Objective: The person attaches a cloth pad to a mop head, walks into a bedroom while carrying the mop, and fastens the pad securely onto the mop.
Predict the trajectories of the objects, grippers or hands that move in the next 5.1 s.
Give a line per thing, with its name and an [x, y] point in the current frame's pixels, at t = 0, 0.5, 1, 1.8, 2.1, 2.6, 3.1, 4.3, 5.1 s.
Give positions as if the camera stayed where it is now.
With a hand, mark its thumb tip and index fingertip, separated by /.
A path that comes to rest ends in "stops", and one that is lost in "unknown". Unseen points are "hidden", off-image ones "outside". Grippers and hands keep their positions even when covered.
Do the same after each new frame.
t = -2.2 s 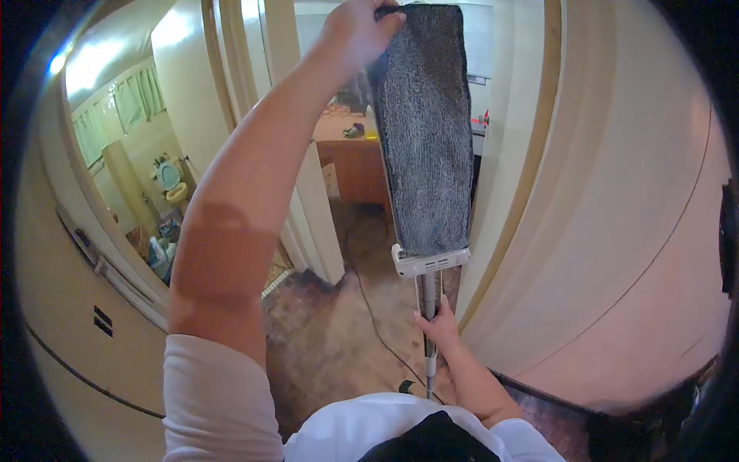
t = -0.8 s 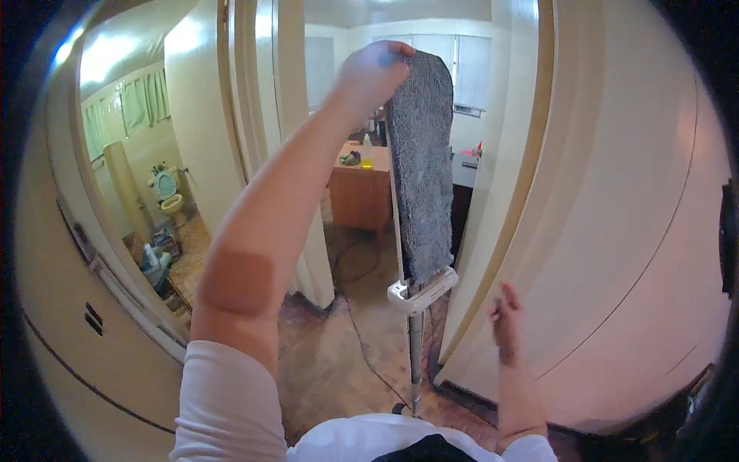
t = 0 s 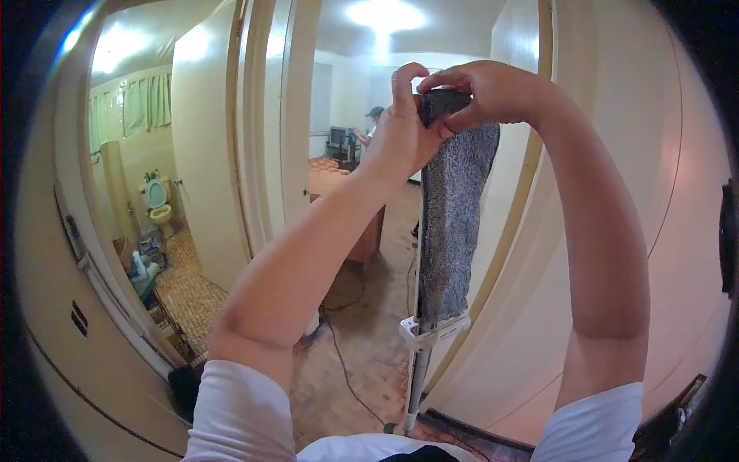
flat mop with white wringer: [430, 336] [435, 337] [437, 337] [445, 340] [452, 343] [449, 336] [452, 335] [463, 343] [457, 341]
grey cloth mop pad: [453, 208] [462, 214] [466, 219] [468, 206] [477, 212] [474, 212] [482, 216] stops
thin black elastic band: hidden hidden hidden [549, 150] [537, 134] [497, 110] hidden [554, 144] [493, 116]
left hand: [446, 119]/[422, 76] [451, 122]/[431, 90] [456, 134]/[433, 120] [456, 119]/[449, 115] [468, 121]/[457, 118] [469, 129]/[455, 118] [479, 123]/[451, 85] [482, 132]/[486, 103] [473, 122]/[477, 76]
right hand: [457, 132]/[427, 89] [463, 140]/[429, 76] [463, 153]/[429, 88] [595, 166]/[590, 160] [584, 152]/[571, 136] [498, 99]/[498, 93] [477, 119]/[480, 98] [611, 158]/[589, 129] [493, 124]/[490, 97]

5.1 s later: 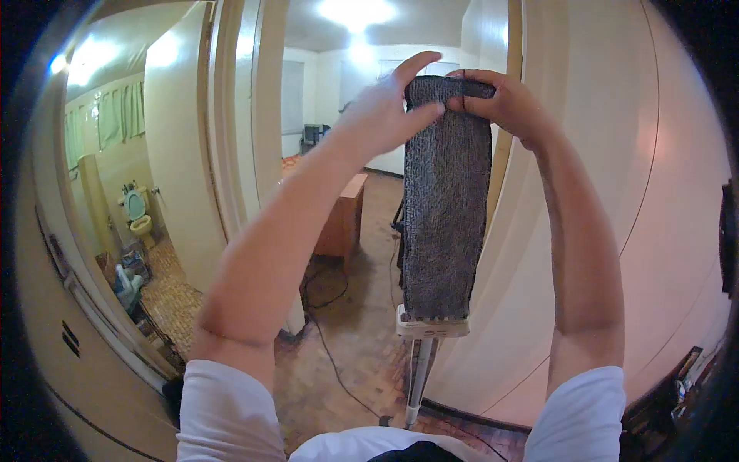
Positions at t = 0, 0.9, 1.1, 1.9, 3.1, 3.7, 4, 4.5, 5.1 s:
flat mop with white wringer: [430, 329] [436, 334] [432, 329] [435, 312] [400, 293] [482, 317] [470, 326] [469, 275] [486, 283]
grey cloth mop pad: [446, 199] [451, 202] [443, 198] [440, 191] [377, 211] [510, 187] [469, 195] [479, 208] [500, 240]
left hand: [430, 106]/[433, 60] [410, 114]/[402, 110] [412, 102]/[403, 110] [405, 90]/[408, 100] [394, 238]/[385, 222] [519, 265]/[485, 200] [492, 250]/[485, 228] [464, 248]/[452, 214] [484, 260]/[491, 243]
right hand: [452, 107]/[449, 80] [460, 99]/[462, 84] [457, 102]/[462, 83] [419, 374]/[415, 354] [402, 352]/[410, 348] [450, 366]/[452, 365] [458, 372]/[462, 365] [438, 451]/[448, 442] outside

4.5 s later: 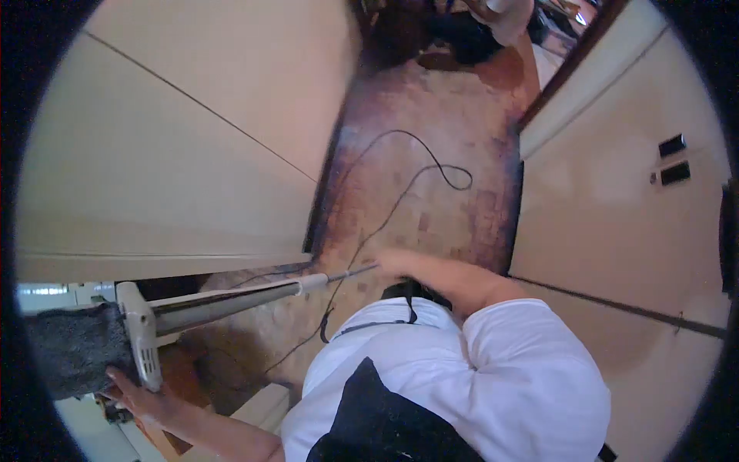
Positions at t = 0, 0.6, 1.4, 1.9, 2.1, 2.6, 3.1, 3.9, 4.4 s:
flat mop with white wringer: [144, 329] [150, 287] [138, 344] [144, 354] [135, 294] [143, 320] [150, 370] [153, 410] [192, 396]
grey cloth mop pad: [75, 349] [95, 295] [70, 352] [98, 388] [70, 275] hidden hidden [113, 431] [178, 434]
left hand: [118, 364]/[96, 376] [124, 304]/[102, 307] [97, 381]/[93, 378] [104, 438]/[101, 429] outside [483, 402]/[490, 396] [489, 417]/[491, 413] [487, 380]/[488, 376] [453, 413]/[457, 409]
right hand: [377, 276]/[363, 262] [481, 349]/[487, 344] [428, 245]/[429, 232] [229, 352]/[227, 335] [218, 341]/[220, 335] [198, 336]/[204, 332] [203, 374]/[209, 366] [226, 393]/[229, 385] [233, 362]/[235, 353]

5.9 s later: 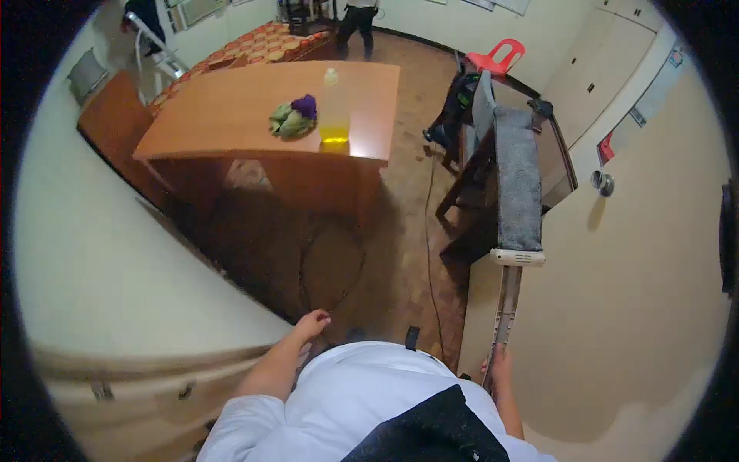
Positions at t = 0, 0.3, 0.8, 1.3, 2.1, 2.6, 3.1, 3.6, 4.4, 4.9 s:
flat mop with white wringer: [515, 261] [527, 256] [485, 332] [553, 141] [489, 70] [497, 76] [489, 94] [475, 86] [400, 56] [392, 56]
grey cloth mop pad: [518, 179] [537, 162] [531, 255] [572, 91] [490, 40] hidden hidden hidden [379, 23] [356, 38]
left hand: [327, 324]/[323, 319] [318, 330]/[314, 326] [270, 434]/[267, 431] [309, 409]/[309, 411] [366, 397]/[369, 398] [383, 320]/[384, 325] [386, 171]/[382, 175] [357, 185]/[352, 191] [380, 61]/[378, 61] [391, 48]/[392, 43]
right hand: [498, 345]/[493, 353] [496, 346]/[491, 352] [435, 400]/[426, 398] [522, 248]/[509, 249] [486, 128]/[477, 136] [494, 124]/[483, 129] [492, 118]/[482, 126] [473, 83]/[471, 86] [417, 77]/[414, 87] [416, 83]/[416, 93]

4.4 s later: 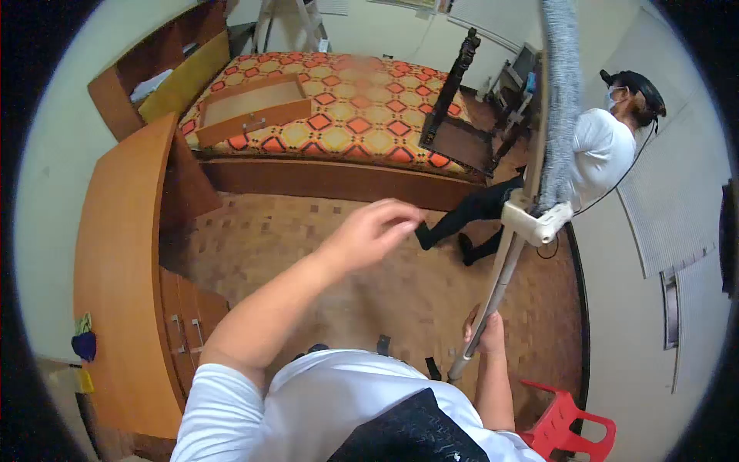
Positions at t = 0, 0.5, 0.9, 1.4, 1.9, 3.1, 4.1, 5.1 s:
flat mop with white wringer: [531, 226] [494, 225] [462, 235] [460, 226] [473, 222] [494, 229] [490, 268] [447, 264]
grey cloth mop pad: [559, 104] [477, 98] [464, 99] [460, 119] [462, 121] [495, 155] [458, 208] [425, 221]
left hand: [408, 230]/[412, 220] [486, 213]/[504, 200] [496, 193]/[493, 187] [464, 214]/[463, 212] [450, 223]/[453, 218] [345, 276]/[343, 265] [347, 335]/[345, 336] [433, 271]/[431, 269]
right hand: [496, 313]/[475, 316] [484, 319]/[465, 330] [474, 325]/[463, 336] [469, 318]/[463, 325] [472, 314]/[466, 319] [479, 308]/[474, 310] [483, 332]/[489, 332] [466, 317]/[466, 311]

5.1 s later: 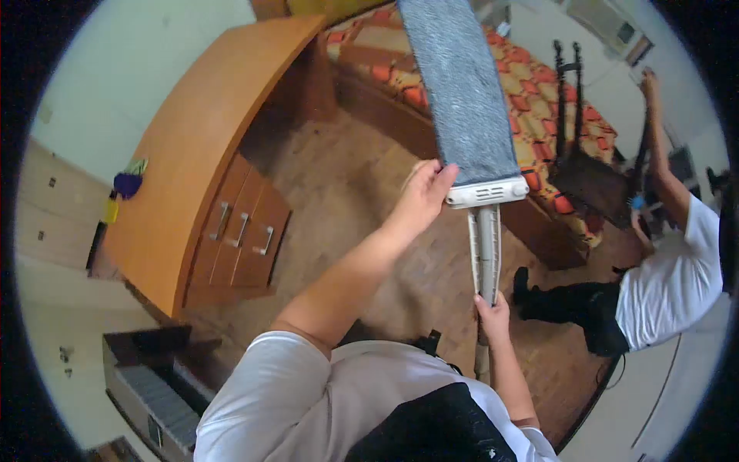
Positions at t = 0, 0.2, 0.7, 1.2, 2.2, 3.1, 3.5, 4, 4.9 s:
flat mop with white wringer: [486, 195] [512, 235] [542, 386] outside outside outside [521, 461] [520, 457] [511, 449]
grey cloth mop pad: [462, 87] [500, 83] hidden hidden hidden hidden hidden hidden hidden
red rubber band: hidden hidden hidden hidden outside outside outside [536, 461] [538, 447]
left hand: [446, 170]/[449, 175] [451, 223]/[449, 217] outside/[435, 439] outside outside outside [513, 460]/[524, 457] [513, 461]/[520, 453] [514, 446]/[521, 437]
right hand: [475, 301]/[482, 295] [461, 320]/[470, 309] [443, 338]/[458, 317] unknown

